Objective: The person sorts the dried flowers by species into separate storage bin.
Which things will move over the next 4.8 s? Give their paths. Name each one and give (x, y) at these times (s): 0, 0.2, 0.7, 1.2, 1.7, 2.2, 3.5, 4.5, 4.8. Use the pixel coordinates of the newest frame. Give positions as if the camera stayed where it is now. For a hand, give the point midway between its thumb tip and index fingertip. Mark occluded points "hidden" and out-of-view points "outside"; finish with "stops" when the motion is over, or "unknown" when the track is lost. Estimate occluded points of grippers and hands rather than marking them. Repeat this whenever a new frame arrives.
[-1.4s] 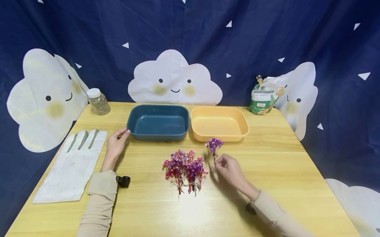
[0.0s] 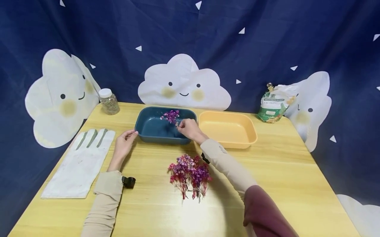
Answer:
purple dried flower sprig: (172, 117) (169, 119) (167, 123) stops
right hand: (177, 129) (174, 129) (175, 133) (173, 132) (177, 125) (188, 136) (198, 183) (197, 189) (199, 188)

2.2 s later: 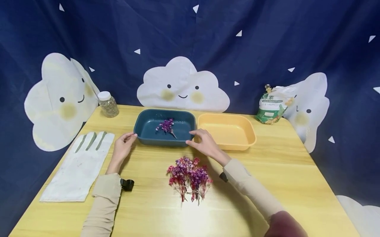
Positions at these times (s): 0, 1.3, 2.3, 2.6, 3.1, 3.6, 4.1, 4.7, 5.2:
purple dried flower sprig: (199, 176) (199, 176) (199, 174) (200, 173) (201, 174) (204, 169) (206, 154) (198, 132) (188, 124)
right hand: (187, 137) (197, 185) (196, 191) (198, 190) (200, 190) (201, 185) (202, 169) (195, 145) (187, 136)

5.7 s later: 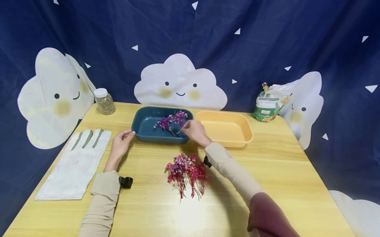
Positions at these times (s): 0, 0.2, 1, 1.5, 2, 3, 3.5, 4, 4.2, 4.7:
purple dried flower sprig: (179, 120) (177, 121) (176, 130) stops
light purple dried flower sprig: (182, 164) (182, 164) (182, 164) (182, 164) (182, 164) (182, 165) (185, 164) (189, 146) (190, 136) (181, 120)
right hand: (181, 130) (180, 131) (179, 132) (184, 134) (188, 162) (182, 184) (184, 181) (188, 162) (188, 150) (179, 133)

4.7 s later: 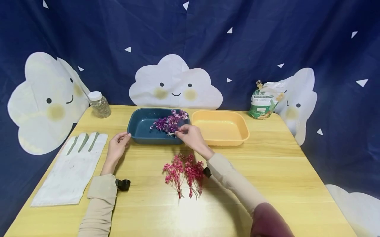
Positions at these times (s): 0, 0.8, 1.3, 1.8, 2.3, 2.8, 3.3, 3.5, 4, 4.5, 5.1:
light purple dried flower sprig: (176, 120) (158, 124) (154, 130) stops
left hand: (127, 134) (127, 134) (127, 134) (127, 134) (126, 134) (129, 138) (142, 152) (150, 163) (174, 190) (180, 192) (183, 192)
right hand: (175, 133) (159, 134) (161, 133) (172, 131) (194, 131) (222, 130) (245, 133) (248, 133) stops

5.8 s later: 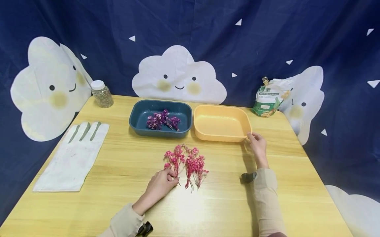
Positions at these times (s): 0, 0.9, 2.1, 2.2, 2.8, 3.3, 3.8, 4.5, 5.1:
pink dried flower sprig: (175, 160) (172, 154) (176, 149) (178, 150) (173, 155) (176, 147) (185, 151) (198, 169) (190, 151)
left hand: (176, 180) (172, 172) (173, 167) (174, 168) (172, 172) (174, 168) (181, 173) (186, 186) (185, 173)

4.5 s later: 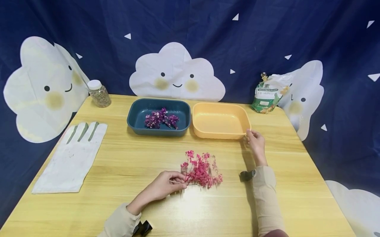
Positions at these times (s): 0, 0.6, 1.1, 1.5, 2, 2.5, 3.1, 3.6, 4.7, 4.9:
pink dried flower sprig: (197, 167) (189, 150) (186, 151) (180, 147) (175, 139) (184, 148) (176, 142) (184, 150) (178, 145) (179, 143)
left hand: (186, 185) (183, 172) (181, 172) (177, 168) (177, 164) (181, 170) (177, 169) (179, 171) (171, 164) (171, 163)

